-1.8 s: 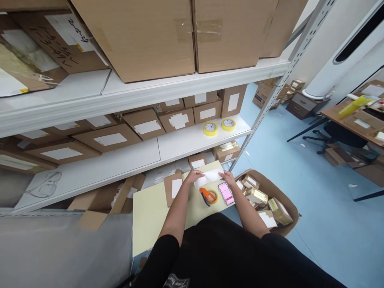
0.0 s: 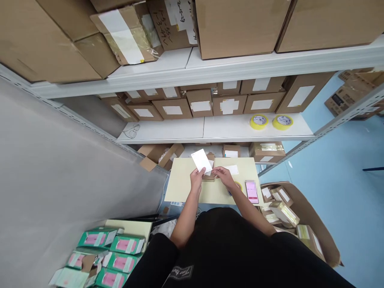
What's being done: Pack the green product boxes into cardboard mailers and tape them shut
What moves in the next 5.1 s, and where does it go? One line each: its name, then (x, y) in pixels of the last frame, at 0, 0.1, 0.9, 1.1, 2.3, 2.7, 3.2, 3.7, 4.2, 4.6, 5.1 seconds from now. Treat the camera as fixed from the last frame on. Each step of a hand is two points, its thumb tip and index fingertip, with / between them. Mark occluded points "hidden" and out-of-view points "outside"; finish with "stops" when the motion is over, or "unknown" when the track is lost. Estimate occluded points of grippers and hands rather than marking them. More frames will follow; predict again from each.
white shipping label: (201, 161) (203, 161) (206, 160) (206, 159) (208, 173) (177, 165) (130, 174) (147, 166) (194, 169) (201, 169) (203, 170)
label backing paper: hidden hidden hidden hidden hidden (193, 165) (159, 159) hidden hidden hidden hidden
left hand: (205, 167)/(205, 166) (206, 166)/(206, 165) (210, 167)/(210, 165) (211, 167)/(210, 164) (209, 171)/(212, 174) (168, 163)/(173, 164) (123, 176)/(130, 177) (148, 174)/(148, 176) (190, 172)/(188, 172) (197, 171)/(194, 172) (198, 173)/(197, 172)
right hand: (214, 171)/(213, 171) (215, 170)/(214, 171) (217, 169)/(218, 170) (217, 169)/(218, 171) (208, 172)/(212, 172) (199, 164)/(204, 167) (157, 160)/(162, 158) (156, 165)/(158, 170) (195, 173)/(198, 173) (202, 174)/(204, 172) (206, 175)/(209, 173)

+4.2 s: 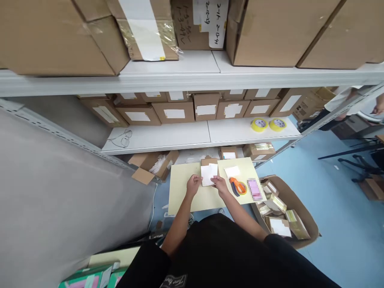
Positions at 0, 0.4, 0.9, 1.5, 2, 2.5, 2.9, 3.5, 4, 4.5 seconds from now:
white shipping label: (207, 175) (209, 174) (209, 174) (207, 175) (208, 175) (207, 175) (205, 175) (193, 179) hidden hidden
small cardboard mailer box: (209, 171) (209, 171) (209, 171) (209, 171) (209, 171) (209, 171) (209, 171) (198, 176) (194, 178) (215, 168)
left hand: (204, 178)/(200, 179) (206, 177)/(203, 178) (204, 178)/(203, 177) (202, 179)/(203, 178) (203, 178)/(202, 177) (208, 181)/(206, 172) (207, 181)/(203, 173) (194, 184)/(192, 183) (192, 187)/(188, 181) (213, 176)/(210, 168)
right hand: (210, 179)/(212, 179) (211, 179)/(213, 176) (212, 179)/(215, 176) (211, 180)/(213, 179) (211, 180)/(215, 177) (216, 188)/(217, 180) (216, 186)/(218, 178) (203, 197)/(199, 186) (201, 185)/(203, 180) (222, 181)/(222, 175)

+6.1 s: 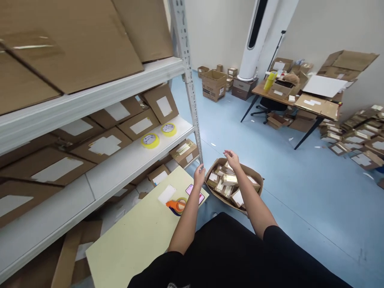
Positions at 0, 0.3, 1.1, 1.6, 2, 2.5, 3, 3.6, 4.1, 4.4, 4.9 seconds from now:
orange and blue tape dispenser: (176, 206) (176, 206) (176, 211) (184, 204) (185, 207) (165, 201) (131, 219) (123, 233) (120, 221) (132, 202) (133, 174)
right hand: (224, 153)/(223, 151) (194, 166)/(193, 163) (166, 214)/(165, 207) (181, 220)/(180, 208) (181, 216)/(181, 210) (158, 216)/(162, 212) (136, 233)/(136, 228) (119, 255)/(121, 239) (126, 235)/(128, 220) (132, 218)/(131, 205) (136, 184)/(133, 175)

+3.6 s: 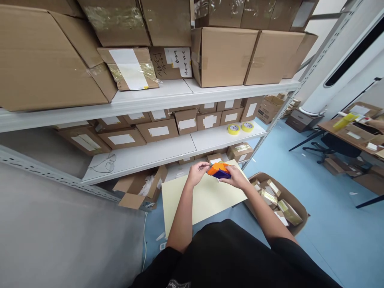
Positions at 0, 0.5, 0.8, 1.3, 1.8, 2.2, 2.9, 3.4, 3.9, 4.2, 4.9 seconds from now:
orange and blue tape dispenser: (219, 170) (223, 162) (224, 157) (223, 142) (213, 138) (213, 136) (218, 137) stops
left hand: (209, 166)/(210, 165) (212, 158)/(215, 160) (215, 151)/(218, 151) (208, 150)/(196, 142) (204, 160)/(196, 155) (206, 157)/(200, 153) (203, 174)/(199, 169) (180, 231)/(170, 225) outside outside outside
right hand: (220, 180)/(222, 171) (226, 171)/(227, 163) (229, 164)/(228, 156) (228, 147)/(227, 141) (219, 142)/(217, 136) (218, 140)/(216, 135) (211, 151)/(207, 147) (186, 213)/(179, 210) outside outside outside

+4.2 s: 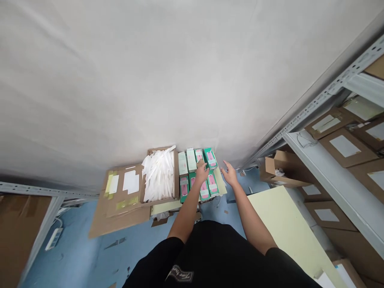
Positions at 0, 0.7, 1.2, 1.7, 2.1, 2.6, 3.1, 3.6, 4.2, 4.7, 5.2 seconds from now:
green product box: (210, 158) (210, 158) (211, 155) (218, 154) (248, 168) (307, 219) (343, 249) (312, 227) (304, 226) stops
left hand: (209, 168)/(208, 163) (213, 163)/(207, 161) (212, 162)/(208, 158) (216, 165)/(213, 155) (243, 181)/(241, 163) (293, 227)/(298, 207) (332, 253)/(331, 227) (303, 229)/(307, 219) (300, 223)/(313, 228) (296, 220)/(303, 219) (295, 229)/(303, 223)
right hand: (221, 168)/(222, 161) (219, 158)/(219, 156) (213, 158)/(212, 157) (221, 163)/(222, 154) (248, 181)/(252, 168) (301, 231)/(312, 219) (333, 263)/(350, 254) (307, 230)/(316, 229) (298, 232)/(296, 230) (297, 230)/(308, 228) (299, 231)/(308, 227)

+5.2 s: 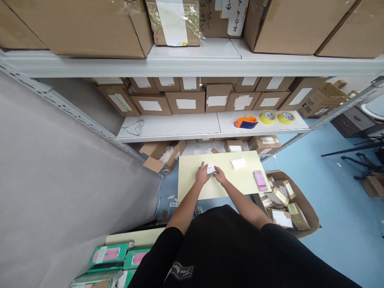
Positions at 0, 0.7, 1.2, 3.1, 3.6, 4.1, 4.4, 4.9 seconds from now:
green product box: (211, 170) (208, 169) (208, 171) (209, 172) (208, 175) (211, 179) (217, 184) (217, 184)
white tumbler bottle: hidden hidden hidden hidden (211, 165) (224, 167) (219, 166) (222, 162)
left hand: (211, 175)/(209, 165) (207, 164)/(203, 160) (206, 163)/(203, 159) (210, 179)/(209, 168) (209, 180)/(208, 169) (217, 173)/(209, 157) (226, 164)/(214, 151) (225, 156)/(212, 141)
right hand: (212, 175)/(211, 164) (213, 179)/(211, 169) (210, 177)/(211, 166) (207, 169)/(209, 166) (213, 165)/(217, 160) (225, 157)/(231, 155) (226, 160)/(224, 150) (225, 175)/(225, 147)

